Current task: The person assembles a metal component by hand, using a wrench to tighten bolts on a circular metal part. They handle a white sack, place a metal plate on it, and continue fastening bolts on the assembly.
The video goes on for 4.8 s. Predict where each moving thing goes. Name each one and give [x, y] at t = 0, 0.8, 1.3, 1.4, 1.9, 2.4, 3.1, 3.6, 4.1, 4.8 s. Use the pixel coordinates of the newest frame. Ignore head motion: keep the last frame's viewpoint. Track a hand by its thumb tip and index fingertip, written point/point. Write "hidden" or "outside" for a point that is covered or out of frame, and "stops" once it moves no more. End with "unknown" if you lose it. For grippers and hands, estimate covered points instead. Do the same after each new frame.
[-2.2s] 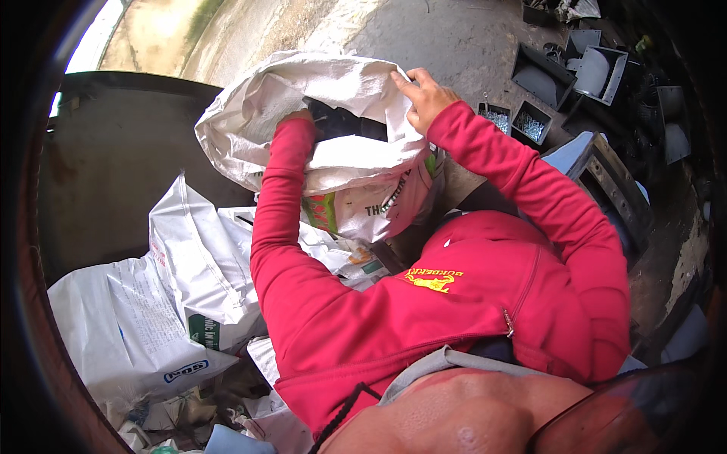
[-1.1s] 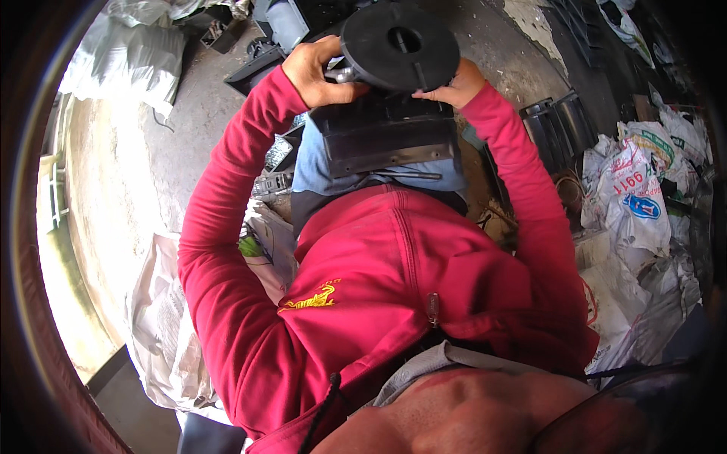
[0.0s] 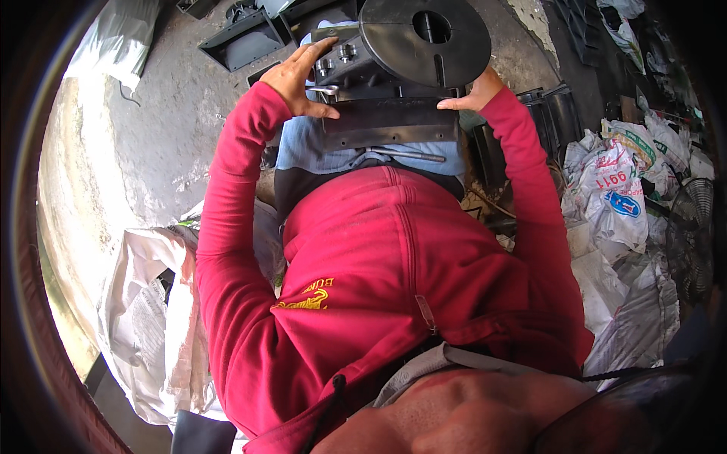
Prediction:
black plastic mount with round disc: [403, 54] [401, 46] [401, 49] [400, 51] [416, 55] [425, 72] [436, 80] [436, 88] [436, 93] [398, 42]
small metal tool: [324, 90] [324, 81] [281, 89] [296, 116] [224, 117] stops
left hand: [332, 112]/[333, 41] [334, 101]/[326, 33] [308, 104]/[294, 60] [321, 134]/[318, 113] [229, 97]/[231, 96] [268, 125]/[260, 118] [250, 124]/[254, 128] [296, 97]/[281, 86] [298, 97]/[288, 97] [259, 70]/[265, 70]
right hand: [441, 107]/[446, 49] [436, 104]/[452, 46] [435, 108]/[453, 48] [435, 110]/[448, 47] [452, 107]/[453, 65] [469, 113]/[474, 78] [477, 113]/[482, 87] [475, 102]/[481, 83] [480, 101]/[484, 89] [527, 125]/[511, 139]

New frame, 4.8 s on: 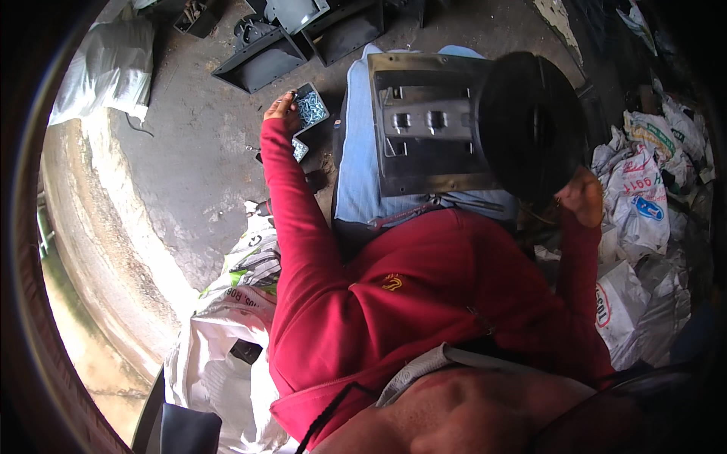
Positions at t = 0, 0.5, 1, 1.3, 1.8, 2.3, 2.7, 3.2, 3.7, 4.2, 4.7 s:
handful of silver bolts: [292, 100] [462, 204] [454, 193] [446, 195] [442, 201] [437, 211] [439, 199] [429, 197] [425, 179] [431, 193] hidden
left hand: [284, 100]/[291, 98] [460, 236]/[470, 221] [455, 229]/[471, 214] [417, 211]/[418, 195] [422, 205]/[425, 193] [408, 193]/[405, 184] [387, 169]/[349, 99] [385, 161]/[372, 82] [387, 160]/[372, 82] [388, 163]/[373, 84] [338, 148]/[342, 139]
right hand: [585, 184]/[567, 192] [450, 185]/[411, 199] [444, 174]/[414, 176] [446, 167]/[416, 169] [438, 176]/[405, 177] [421, 187]/[410, 188] [414, 168]/[402, 170] [404, 158]/[399, 161] [405, 155]/[415, 162] [413, 146]/[423, 159] [412, 146]/[425, 161]

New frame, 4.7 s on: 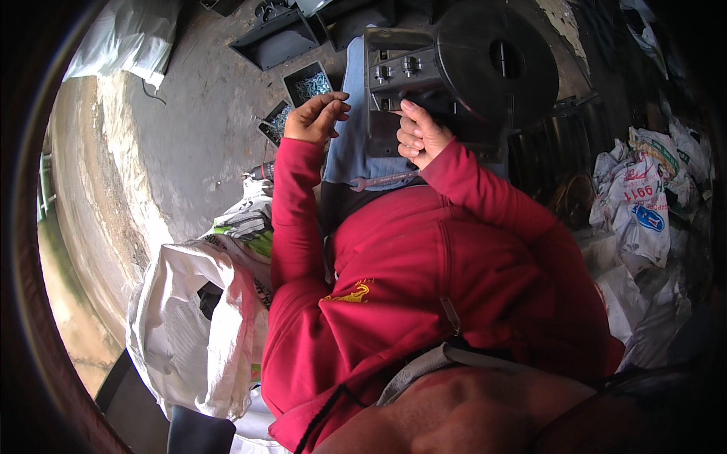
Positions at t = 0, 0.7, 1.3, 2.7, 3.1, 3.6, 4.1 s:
left hand: [337, 103]/[342, 98] [371, 113]/[360, 101] [380, 108]/[383, 99] [371, 108]/[368, 102] [372, 108]/[369, 98] [370, 110]/[367, 101] [372, 109]/[376, 96]
right hand: [406, 102]/[418, 121] [406, 102]/[417, 118] [399, 104]/[407, 118] [394, 102]/[393, 121] [393, 102]/[394, 120] [391, 111]/[398, 121] [393, 107]/[404, 121]

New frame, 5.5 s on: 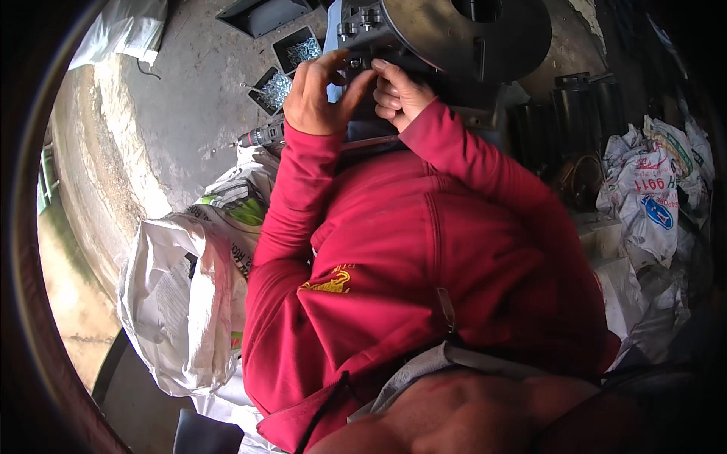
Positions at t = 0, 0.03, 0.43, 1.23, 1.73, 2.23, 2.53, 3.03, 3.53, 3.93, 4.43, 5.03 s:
black plastic mount with round disc: [449, 32] [448, 32] [446, 22] [439, 17] [440, 18] [456, 14] [461, 16] [460, 20] [453, 22] [435, 21] [427, 20] [421, 17]
left hand: [357, 71]/[351, 56] [357, 72]/[351, 57] [357, 68]/[341, 60] [351, 68]/[348, 54] [354, 86]/[349, 77] [333, 82]/[329, 75] [334, 75]/[327, 64] [333, 73]/[330, 60] [355, 67]/[354, 54] [359, 70]/[349, 58] [353, 64]/[345, 53] [349, 64]/[342, 55]

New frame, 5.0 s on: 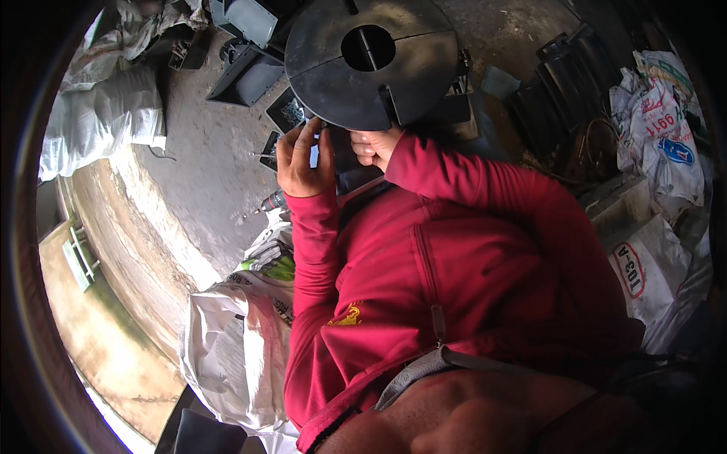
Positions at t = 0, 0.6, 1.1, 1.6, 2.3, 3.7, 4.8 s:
black plastic mount with round disc: [370, 61] [367, 61] [376, 59] [329, 76] [327, 74] [386, 66] [386, 48]
silver combination wrench: [361, 191] [361, 191] [361, 191] hidden hidden [372, 183] [323, 188]
left hand: [324, 129]/[314, 126] [323, 130]/[315, 123] [328, 122]/[315, 133] [314, 135]/[304, 129] [310, 130]/[300, 126] [371, 185]/[366, 179] [331, 200]/[339, 191]
right hand: [342, 123]/[358, 130] [342, 120]/[358, 133] [340, 120]/[358, 127] [333, 118]/[340, 137] [329, 121]/[334, 137] [338, 117]/[360, 129] [344, 114]/[369, 128]

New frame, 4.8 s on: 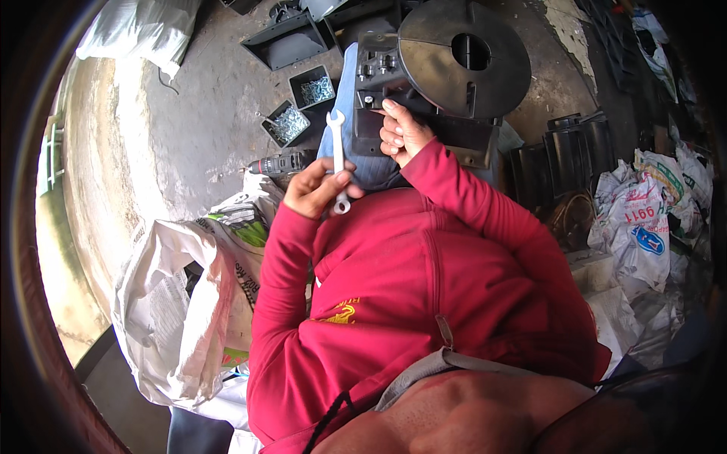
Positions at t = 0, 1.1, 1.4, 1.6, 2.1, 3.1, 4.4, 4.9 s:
silver combination wrench: [338, 161] [390, 145] [376, 151] [371, 149] [354, 141] [349, 137] [370, 150] [355, 140]
left hand: [343, 175]/[350, 170] [385, 133]/[400, 143] [375, 140]/[386, 157] [371, 137]/[382, 155] [356, 127]/[365, 145] [356, 124]/[358, 142] [370, 136]/[373, 148] [360, 120]/[366, 133]

